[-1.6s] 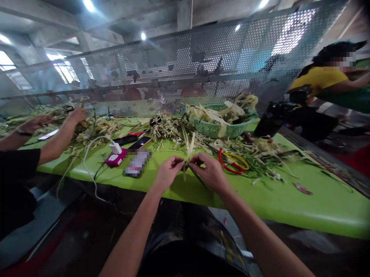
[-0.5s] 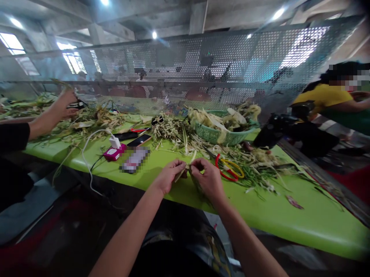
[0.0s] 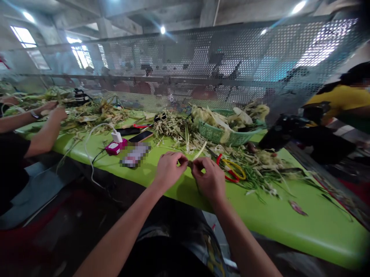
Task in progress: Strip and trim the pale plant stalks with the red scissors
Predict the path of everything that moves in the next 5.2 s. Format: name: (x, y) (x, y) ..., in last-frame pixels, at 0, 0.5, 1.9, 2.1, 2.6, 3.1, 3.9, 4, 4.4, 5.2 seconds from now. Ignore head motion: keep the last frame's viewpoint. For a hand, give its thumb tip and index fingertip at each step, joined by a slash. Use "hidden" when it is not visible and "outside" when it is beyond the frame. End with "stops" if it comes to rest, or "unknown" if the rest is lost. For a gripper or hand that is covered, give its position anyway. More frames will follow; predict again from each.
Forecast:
left hand: (188, 163)/(188, 162) (180, 157)/(183, 158) (188, 165)/(187, 166) (188, 167)/(186, 166) (190, 166)/(187, 165) (187, 168)/(184, 167) (187, 165)/(184, 166) (187, 166)/(185, 166) (188, 165)/(186, 166) (183, 167)/(186, 160)
right hand: (195, 165)/(194, 165) (201, 163)/(201, 163) (195, 165)/(194, 163) (194, 166)/(191, 164) (193, 166)/(191, 165) (191, 167)/(187, 166) (194, 164)/(194, 161) (192, 165)/(194, 163) (207, 156)/(202, 158) (209, 156)/(213, 150)

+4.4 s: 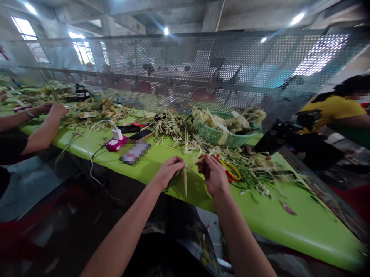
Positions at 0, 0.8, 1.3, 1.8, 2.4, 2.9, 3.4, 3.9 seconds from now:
pale leafy plant stalk: (186, 165) (183, 164) (182, 160) (178, 157) (182, 161) (182, 163) (183, 163) (184, 165)
left hand: (187, 164)/(184, 164) (182, 166)/(185, 159) (181, 162)/(178, 157) (178, 160)/(176, 156) (182, 163)/(181, 157) (184, 160)/(183, 157) (182, 158)/(187, 160) (186, 162)/(186, 166)
right hand: (205, 156)/(200, 158) (208, 156)/(211, 150) (195, 161)/(195, 160) (194, 161)/(191, 157) (190, 163)/(192, 168) (187, 166)/(186, 162) (188, 167)/(187, 166) (198, 161)/(199, 157)

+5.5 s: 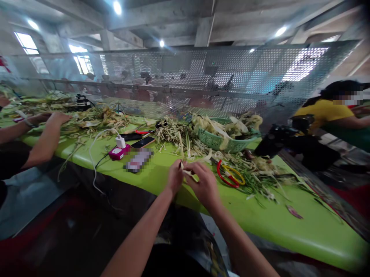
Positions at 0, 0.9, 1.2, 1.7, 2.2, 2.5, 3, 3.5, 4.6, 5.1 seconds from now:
pale leafy plant stalk: (184, 170) (187, 163) (187, 163) (191, 164) (192, 164) (193, 167) (196, 168) (191, 167) stops
left hand: (187, 162)/(185, 168) (187, 161)/(186, 161) (191, 164)/(192, 167) (193, 166)/(192, 171) (192, 170)/(194, 173) (196, 174)/(196, 175) (197, 172)/(200, 175) (198, 169)/(196, 173) (199, 174)/(197, 176) (198, 174)/(196, 175)
right hand: (186, 172)/(184, 170) (191, 174)/(188, 166) (193, 168)/(190, 166) (196, 164)/(200, 165) (196, 167)/(195, 166) (195, 167)/(199, 165) (201, 161)/(199, 161) (196, 168)/(193, 169) (200, 167)/(199, 170) (196, 171)/(194, 172)

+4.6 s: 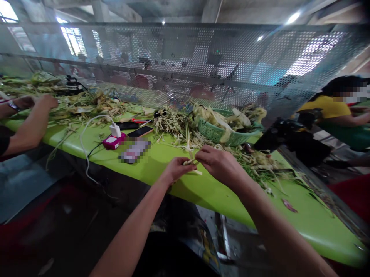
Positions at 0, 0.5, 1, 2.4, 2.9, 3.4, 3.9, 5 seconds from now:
pale leafy plant stalk: (190, 162) (189, 161) (187, 154) (181, 151) (180, 154) (181, 153) (189, 152) (200, 163)
left hand: (199, 166)/(196, 168) (198, 167)/(196, 168) (196, 169)/(192, 169) (184, 149)/(184, 150) (182, 148)/(183, 152) (183, 148)/(183, 154) (191, 154)/(193, 159) (204, 171)/(202, 177)
right hand: (201, 160)/(199, 163) (196, 164)/(194, 165) (191, 165)/(180, 160) (178, 165)/(177, 166) (187, 176)/(186, 179) (193, 152)/(195, 156) (193, 153)/(192, 155) (197, 149)/(199, 154)

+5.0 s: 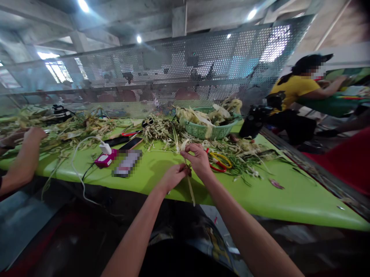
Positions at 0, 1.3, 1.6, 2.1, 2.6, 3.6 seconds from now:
pale leafy plant stalk: (186, 163) (171, 155) (172, 156) (172, 157) (176, 157) (180, 159)
left hand: (191, 169)/(191, 175) (172, 154)/(174, 150) (172, 154)/(177, 152) (170, 154)/(173, 155) (174, 155)/(175, 155) (183, 161)/(187, 161)
right hand: (181, 150)/(184, 154) (178, 157)/(180, 158) (175, 163)/(176, 166) (176, 161)/(178, 164) (178, 157)/(180, 159) (178, 156)/(180, 156)

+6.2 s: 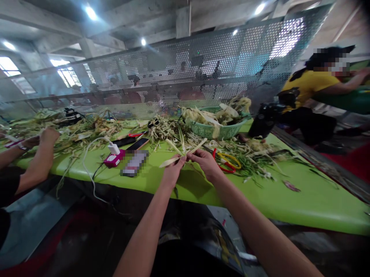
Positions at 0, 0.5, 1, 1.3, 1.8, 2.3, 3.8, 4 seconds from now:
pale leafy plant stalk: (184, 155) (175, 156) (177, 157) (178, 156) (178, 155) (182, 155) (184, 155) (185, 157)
right hand: (187, 154)/(187, 156) (183, 163)/(184, 162) (183, 166)/(183, 166) (187, 158)/(189, 158) (187, 160)/(184, 156) (187, 157)/(187, 159) (187, 157)/(185, 157) (186, 156)/(190, 157)

